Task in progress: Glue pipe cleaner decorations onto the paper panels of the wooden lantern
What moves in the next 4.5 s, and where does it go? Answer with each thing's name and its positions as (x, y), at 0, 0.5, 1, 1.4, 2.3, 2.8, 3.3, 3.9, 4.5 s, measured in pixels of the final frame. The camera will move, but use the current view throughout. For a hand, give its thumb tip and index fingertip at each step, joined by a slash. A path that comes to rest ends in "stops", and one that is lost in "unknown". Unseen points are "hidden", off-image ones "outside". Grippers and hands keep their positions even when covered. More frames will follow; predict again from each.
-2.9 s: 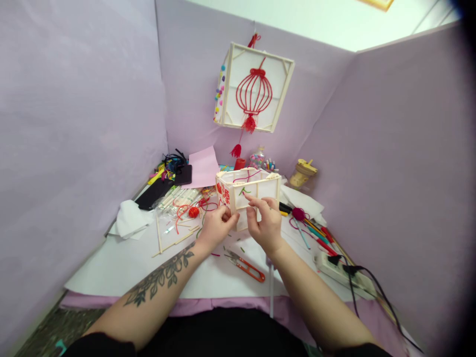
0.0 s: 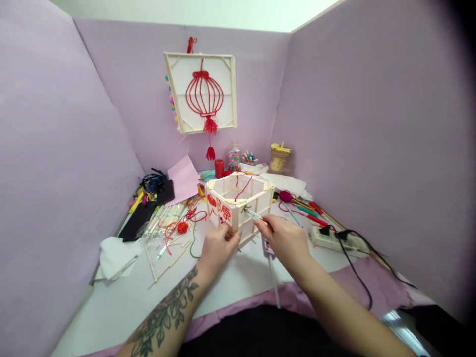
orange thread snips: (256, 216) (255, 217) (256, 219) (256, 216) (258, 217) (256, 215) (261, 218) (242, 258) (242, 258)
left hand: (239, 233)/(233, 239) (240, 233)/(233, 240) (239, 233)/(233, 240) (239, 233)/(233, 239) (239, 232)/(232, 239) (239, 232)/(232, 240) (238, 232)/(230, 239) (227, 222)/(219, 230) (228, 225)/(222, 232)
right hand: (257, 221)/(263, 222) (257, 220)/(264, 221) (259, 219)/(265, 223) (258, 219)/(263, 222) (259, 217)/(263, 221) (257, 216)/(263, 221) (260, 218)/(265, 220) (242, 244)/(238, 244) (240, 207)/(234, 206)

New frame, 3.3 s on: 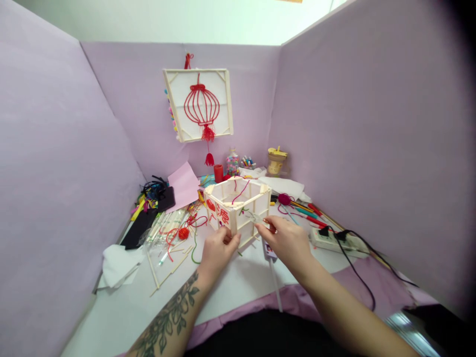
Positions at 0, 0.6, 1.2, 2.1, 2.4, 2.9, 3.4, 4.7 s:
orange thread snips: (260, 221) (242, 262) stops
left hand: (238, 235)/(231, 243) (227, 227)/(220, 234) (228, 229)/(223, 236) stops
right hand: (259, 222)/(264, 223) (242, 248)/(239, 248) (239, 211)/(233, 210) (240, 211)/(233, 208) (242, 210)/(235, 208) (242, 211)/(234, 209) (236, 212)/(234, 213) (236, 228)/(241, 228)

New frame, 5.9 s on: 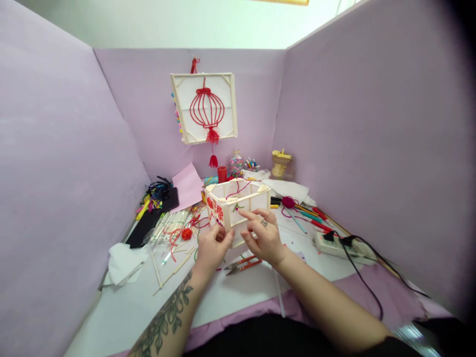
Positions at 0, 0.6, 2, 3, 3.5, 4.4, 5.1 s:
left hand: (232, 232)/(226, 239) (232, 232)/(226, 239) (221, 237)/(216, 241) (218, 257)/(219, 262) (231, 262)/(233, 264) (232, 256)/(232, 262) (230, 251)/(229, 257)
right hand: (242, 231)/(246, 234) (237, 238)/(243, 238) (275, 258)/(276, 262) (256, 274)/(250, 271) (239, 257)/(236, 259) (241, 251)/(238, 254) (250, 255)/(243, 251)

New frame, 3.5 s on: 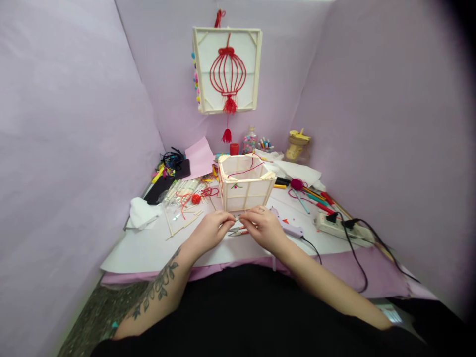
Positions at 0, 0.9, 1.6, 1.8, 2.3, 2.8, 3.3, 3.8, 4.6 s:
orange thread snips: (238, 232) (238, 232) (238, 232) (241, 230) (248, 222) (245, 220) (247, 221) (240, 243) (248, 244)
short green pipe cleaner piece: (237, 217) (238, 213) (239, 212) (231, 207) (235, 208) (238, 212) (230, 232) (230, 232) (237, 214)
left hand: (233, 222)/(235, 224) (235, 216)/(235, 222) (234, 213)/(232, 218) (226, 207)/(224, 211) (230, 207)/(228, 212) (235, 212)/(234, 217) (227, 214)/(228, 219) (217, 231)/(216, 231) (233, 219)/(233, 217)
right hand: (242, 218)/(238, 221) (243, 214)/(241, 216) (250, 221)/(245, 217) (253, 231)/(249, 227) (250, 220)/(245, 224) (247, 216)/(242, 227) (247, 219)/(244, 230) (243, 245)/(243, 244) (238, 218)/(237, 221)

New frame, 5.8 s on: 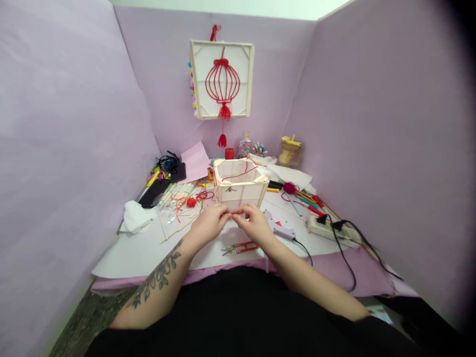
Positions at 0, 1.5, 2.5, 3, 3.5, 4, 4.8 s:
short green pipe cleaner piece: (231, 213) (233, 194) (236, 193) (234, 194) (228, 198) (229, 198) (229, 193)
left hand: (230, 214)/(230, 220) (230, 194)/(220, 178) (230, 192)/(220, 176) (227, 195)/(219, 178) (225, 206)/(223, 205) (224, 205)/(221, 205) (223, 202)/(223, 201)
right hand: (233, 215)/(232, 215) (238, 194)/(235, 197) (242, 197)/(238, 197) (235, 198)/(232, 200) (235, 198)/(232, 200) (235, 198)/(232, 200) (237, 216)/(235, 217)

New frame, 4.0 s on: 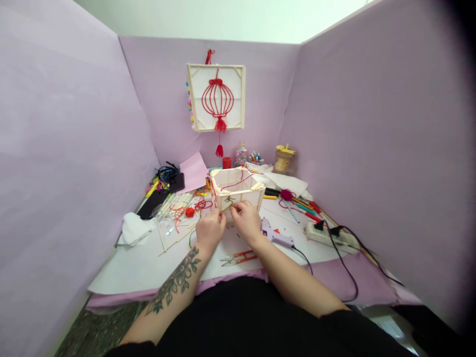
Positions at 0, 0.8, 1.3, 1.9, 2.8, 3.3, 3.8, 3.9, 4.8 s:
orange thread snips: (241, 258) (241, 258) (240, 248) (236, 216) (235, 217) (235, 217) (238, 224) (238, 238) (244, 249)
short green pipe cleaner piece: (227, 207) (227, 202) (226, 203) (225, 204) (226, 205) (226, 206) (225, 210) (225, 210) (246, 198)
left hand: (222, 214)/(220, 214) (222, 211)/(222, 210) (221, 211)/(221, 211) (221, 211)/(222, 211) (222, 212)/(223, 211) (223, 213)/(223, 211) (216, 221)/(217, 220) (208, 230)/(206, 234) (219, 211)/(215, 207)
right hand: (233, 207)/(230, 209) (236, 224)/(234, 226) (245, 247)/(247, 248) (236, 216)/(232, 221) (232, 214)/(229, 219) (233, 215)/(230, 220) (238, 224)/(235, 231) (239, 241)/(238, 243) (256, 205)/(256, 209)

